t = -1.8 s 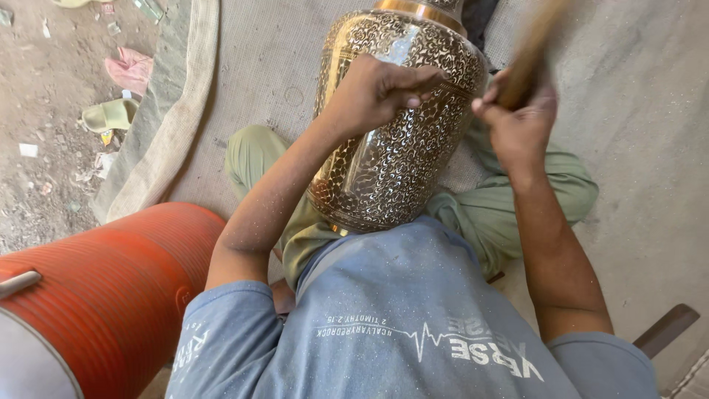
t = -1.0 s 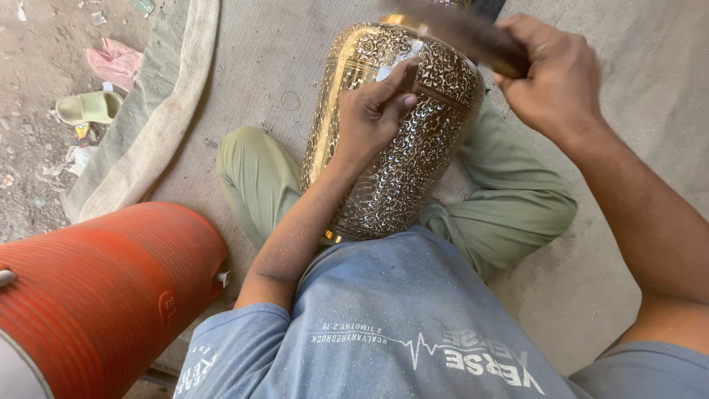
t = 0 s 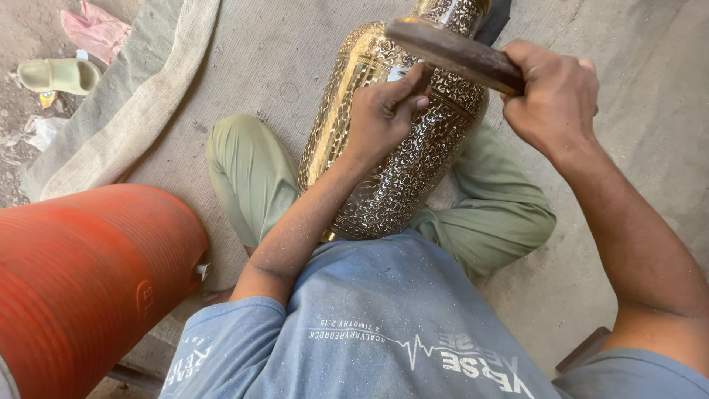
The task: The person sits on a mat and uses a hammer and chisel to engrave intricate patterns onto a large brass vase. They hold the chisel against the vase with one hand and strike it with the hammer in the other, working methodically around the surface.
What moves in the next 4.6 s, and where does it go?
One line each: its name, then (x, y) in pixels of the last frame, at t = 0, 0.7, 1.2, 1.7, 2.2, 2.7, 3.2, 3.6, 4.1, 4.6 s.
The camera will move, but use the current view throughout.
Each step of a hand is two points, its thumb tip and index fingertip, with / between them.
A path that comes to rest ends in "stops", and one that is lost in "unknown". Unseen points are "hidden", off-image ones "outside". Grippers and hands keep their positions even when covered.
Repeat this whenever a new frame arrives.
dark wooden mallet stick: (471, 59) (490, 37) (543, 31) (557, 14) (488, 46) (491, 19) (521, 12) (510, 14) (453, 28) (476, 81)
small metal chisel: (424, 78) (424, 80) (419, 73) (422, 69) (426, 71) (432, 68) (436, 68) (433, 70) (414, 71) (361, 40)
left hand: (426, 94)/(433, 81) (425, 92)/(433, 68) (427, 89)/(427, 55) (428, 78)/(432, 69) (429, 80)/(434, 52) (435, 78)/(443, 67) (437, 83)/(441, 49) (433, 84)/(436, 55) (420, 84)/(422, 61) (371, 67)/(364, 27)
right hand: (501, 88)/(501, 62) (488, 73)/(483, 45) (505, 56)/(515, 12) (518, 45)/outside (514, 52)/(511, 25) (517, 54)/(503, 22) (503, 58)/(496, 37) (505, 57)/(501, 30) (482, 57)/(481, 18) (448, 126)/(474, 114)

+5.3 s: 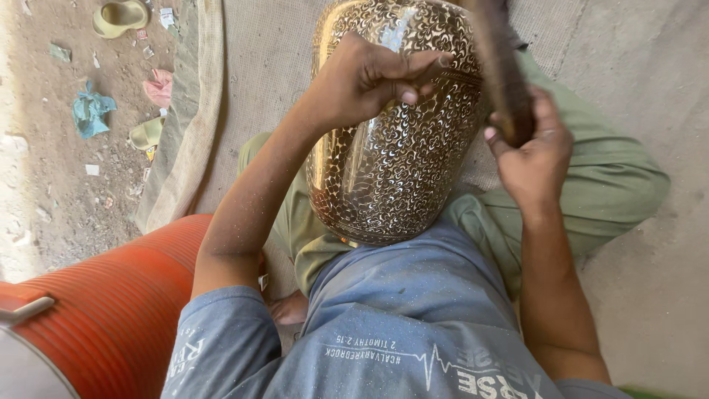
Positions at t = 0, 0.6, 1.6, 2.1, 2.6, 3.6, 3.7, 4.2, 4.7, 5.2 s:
dark wooden mallet stick: (502, 75) (566, 67) (487, 70) (514, 72) (465, 68) (531, 42) (466, 42) (468, 25) (496, 21) (471, 24)
small metal chisel: (433, 70) (417, 69) (398, 70) (396, 69) (396, 71) (409, 60) (407, 57) (392, 49) (383, 47) (369, 45)
left hand: (422, 91)/(448, 53) (412, 86)/(427, 49) (401, 90)/(413, 63) (392, 89)/(404, 67) (398, 86)/(404, 80) (405, 75)/(416, 52) (406, 81)/(414, 63) (399, 71)/(397, 36) (387, 65)/(385, 71) (376, 65)/(379, 48)
right hand: (486, 127)/(516, 93) (507, 97)/(540, 65) (490, 103)/(501, 70) (490, 101)/(497, 70) (487, 98)/(498, 63) (489, 70)/(501, 38) (495, 74)/(498, 48) (502, 48)/(505, 36) (486, 50)/(484, 31) (470, 54)/(478, 39)

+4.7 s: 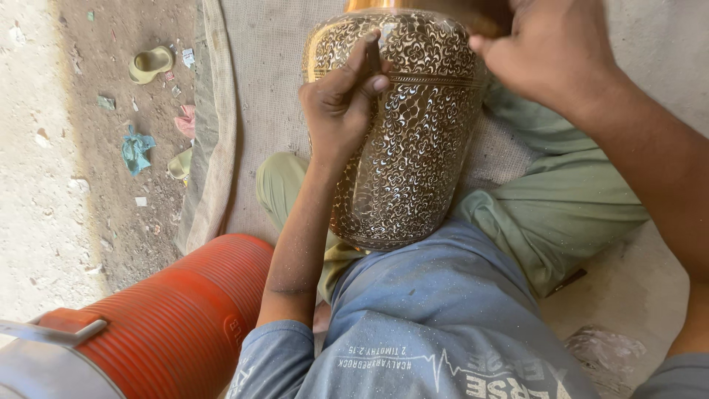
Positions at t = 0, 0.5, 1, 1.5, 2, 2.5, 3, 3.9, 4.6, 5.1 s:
dark wooden mallet stick: (485, 13) (463, 19) (421, 23) (463, 23) (504, 34) (471, 30) (512, 41) (461, 47) (476, 50) (494, 79)
small metal chisel: (374, 58) (363, 57) (361, 57) (375, 54) (393, 58) (393, 52) (388, 52) (383, 55) (386, 53) (429, 71)
left hand: (381, 73)/(379, 79) (373, 75)/(373, 58) (368, 76)/(365, 50) (382, 71)/(382, 49) (392, 79)/(402, 55) (396, 72)/(403, 44) (392, 69)/(398, 44) (386, 68)/(392, 49) (391, 69)/(397, 68) (421, 88)/(431, 72)
right hand: (479, 43)/(475, 24) (465, 48)/(472, 32) (452, 40)/(443, 16) (499, 49)/(493, 23) (470, 64)/(478, 38) (490, 58)/(497, 48) (482, 63)/(488, 40) (491, 77)/(486, 47) (473, 77)/(480, 36) (480, 126)/(502, 97)

